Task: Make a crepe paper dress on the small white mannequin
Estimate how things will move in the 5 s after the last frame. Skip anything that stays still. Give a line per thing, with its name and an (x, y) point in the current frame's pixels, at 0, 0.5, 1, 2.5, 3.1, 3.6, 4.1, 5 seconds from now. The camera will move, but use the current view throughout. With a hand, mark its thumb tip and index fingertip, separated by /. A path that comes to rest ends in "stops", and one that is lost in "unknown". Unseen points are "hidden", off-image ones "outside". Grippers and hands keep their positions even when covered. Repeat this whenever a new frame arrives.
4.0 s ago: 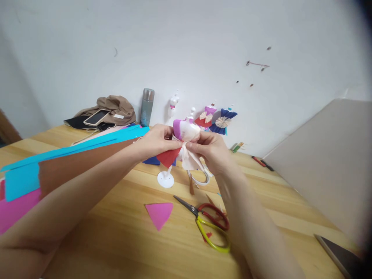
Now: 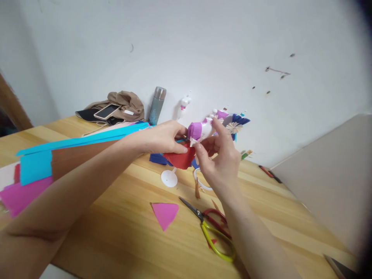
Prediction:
right hand: (196, 142)/(209, 118) (195, 142)/(207, 119) (205, 141)/(212, 117) (193, 139)/(201, 125) (192, 139)/(199, 126) (191, 139)/(197, 130) (190, 141)/(196, 129) (191, 141)/(194, 132)

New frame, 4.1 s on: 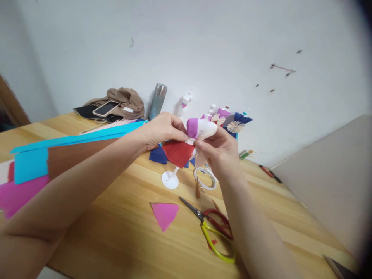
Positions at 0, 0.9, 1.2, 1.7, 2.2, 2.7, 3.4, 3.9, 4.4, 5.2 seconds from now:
pink crepe paper triangle: (164, 214) (164, 214) (164, 214) (164, 214) (164, 214) (164, 214) (164, 214) (162, 216) (235, 173) (233, 144)
left hand: (190, 140)/(189, 140) (188, 142)/(187, 131) (187, 141)/(186, 131) (191, 142)/(194, 132) (198, 144)/(202, 132) (196, 139)/(203, 127) (184, 123)/(186, 120) (220, 120)/(227, 129) (217, 143)/(189, 157) (222, 163)/(208, 163)
right hand: (192, 140)/(198, 127) (193, 140)/(196, 131) (192, 141)/(198, 130) (193, 140)/(199, 129) (199, 140)/(198, 129) (205, 137)/(204, 126) (220, 148)/(219, 148) (169, 204)/(167, 207) (231, 166)/(228, 173) (221, 148)/(228, 152)

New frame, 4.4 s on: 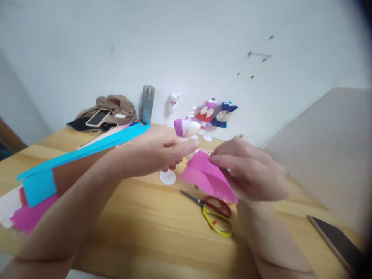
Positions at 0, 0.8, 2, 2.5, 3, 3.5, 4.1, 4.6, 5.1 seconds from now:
pink crepe paper triangle: (206, 175) (211, 147) (201, 139) (214, 157) (220, 188) (218, 195) (217, 196) (216, 195) (211, 189)
scissors with red and yellow handles: (209, 209) (209, 209) (209, 209) (212, 210) (227, 199) (253, 216) (250, 220) (248, 217) (241, 204)
left hand: (199, 147)/(179, 161) (208, 160)/(197, 161) (206, 145)/(200, 148) (212, 154)/(205, 160) (220, 190)/(221, 191) (220, 198)/(221, 196) (220, 202)/(223, 198) (219, 201)/(223, 198) (214, 194)/(213, 194)
right hand: (213, 164)/(209, 171) (205, 148)/(212, 149) (207, 141)/(208, 145) (219, 206)/(216, 207) (232, 203)/(225, 188) (243, 225)/(235, 212) (242, 223)/(232, 211) (238, 220)/(234, 213) (230, 207)/(226, 203)

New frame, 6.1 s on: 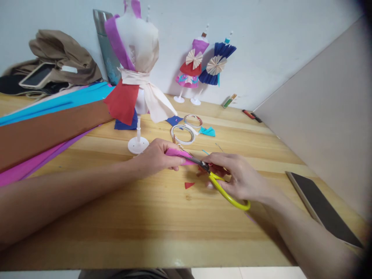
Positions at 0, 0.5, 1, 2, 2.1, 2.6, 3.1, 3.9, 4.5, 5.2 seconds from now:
pink crepe paper triangle: (180, 157) (181, 157) (180, 155) (180, 156) (180, 156) (183, 161) (183, 164) stops
left hand: (189, 163)/(191, 161) (185, 162)/(186, 164) (185, 158)/(188, 159) (185, 160)/(186, 162) (185, 159)/(186, 162) (193, 167)/(196, 164) (193, 174)/(194, 170) (190, 171)/(191, 171) (193, 174)/(196, 170) (188, 175)/(192, 175)
right hand: (201, 181)/(206, 175) (201, 176)/(201, 173) (205, 179)/(206, 171) (203, 177)/(204, 172) (203, 176)/(202, 171) (195, 177)/(198, 167) (196, 177)/(198, 172) (196, 175)/(198, 169) (194, 177)/(196, 169) (194, 173)/(195, 168)

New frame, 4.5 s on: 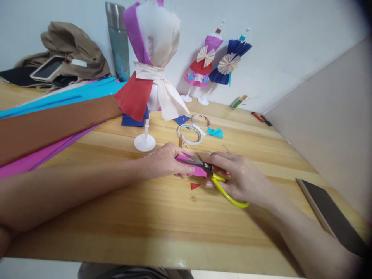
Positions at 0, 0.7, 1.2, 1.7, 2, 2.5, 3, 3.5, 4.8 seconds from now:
pink crepe paper triangle: (191, 165) (190, 167) (180, 139) (179, 137) (204, 197) (205, 256) (201, 237) (203, 237) (195, 202)
scissors with red and yellow handles: (218, 174) (217, 173) (237, 203) (219, 195) (213, 218) (183, 179) stops
small brown crepe paper scrap: hidden hidden hidden hidden (181, 146) (181, 146) (180, 150) (179, 154) (210, 165)
left hand: (202, 174)/(203, 170) (196, 176)/(199, 175) (185, 142)/(188, 149) (187, 139)/(187, 146) (212, 194)/(210, 205) (209, 253)/(191, 240) (209, 245)/(189, 234) (205, 239)/(188, 232) (190, 201)/(185, 203)
right hand: (201, 178)/(204, 170) (202, 174)/(203, 168) (220, 213)/(221, 204) (208, 199)/(204, 187) (195, 200)/(188, 185) unknown

